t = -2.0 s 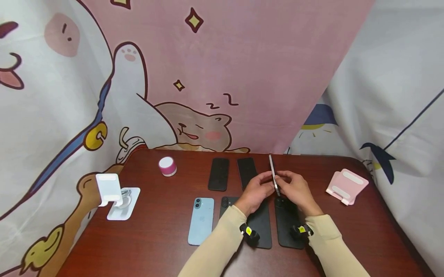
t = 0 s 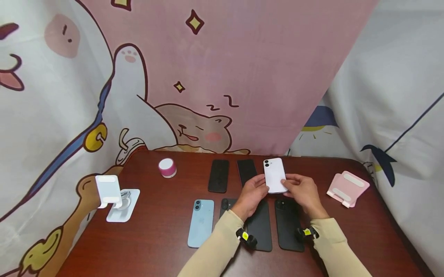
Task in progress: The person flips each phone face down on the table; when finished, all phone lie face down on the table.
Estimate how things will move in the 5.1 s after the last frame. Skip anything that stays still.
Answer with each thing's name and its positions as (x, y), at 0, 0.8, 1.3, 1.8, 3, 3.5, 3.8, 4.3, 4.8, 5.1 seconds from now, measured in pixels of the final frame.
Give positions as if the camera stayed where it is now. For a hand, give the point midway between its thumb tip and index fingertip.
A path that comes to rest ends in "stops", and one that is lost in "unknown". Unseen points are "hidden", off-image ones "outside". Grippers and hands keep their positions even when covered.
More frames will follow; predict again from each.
white phone: (275, 175) (272, 181) (272, 181) (264, 175) stops
left hand: (273, 182) (271, 185) (273, 188) (265, 182) (243, 178) (240, 178) (238, 177) (240, 177) (248, 179) (252, 181)
right hand: (288, 178) (285, 184) (286, 185) (281, 180) (257, 178) (256, 177) (254, 178) (250, 179) (253, 176) (259, 177)

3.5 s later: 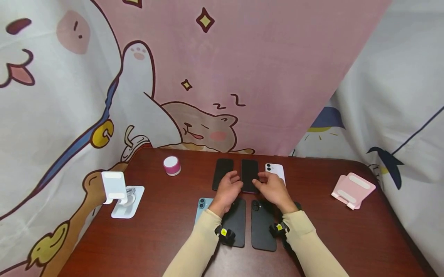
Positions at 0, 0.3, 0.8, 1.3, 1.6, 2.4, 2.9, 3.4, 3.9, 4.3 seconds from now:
left hand: (245, 177) (242, 176) (245, 176) (253, 178) (257, 181) (249, 178) stops

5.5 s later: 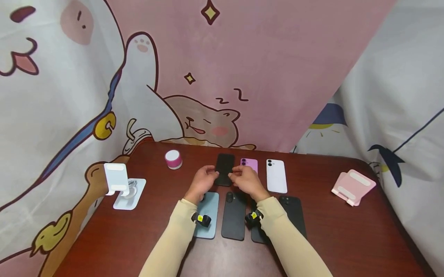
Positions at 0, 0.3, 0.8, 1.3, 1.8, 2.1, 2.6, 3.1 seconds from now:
left hand: (221, 170) (220, 170) (218, 171) (224, 169) (229, 168) (232, 171) (223, 169) (226, 170)

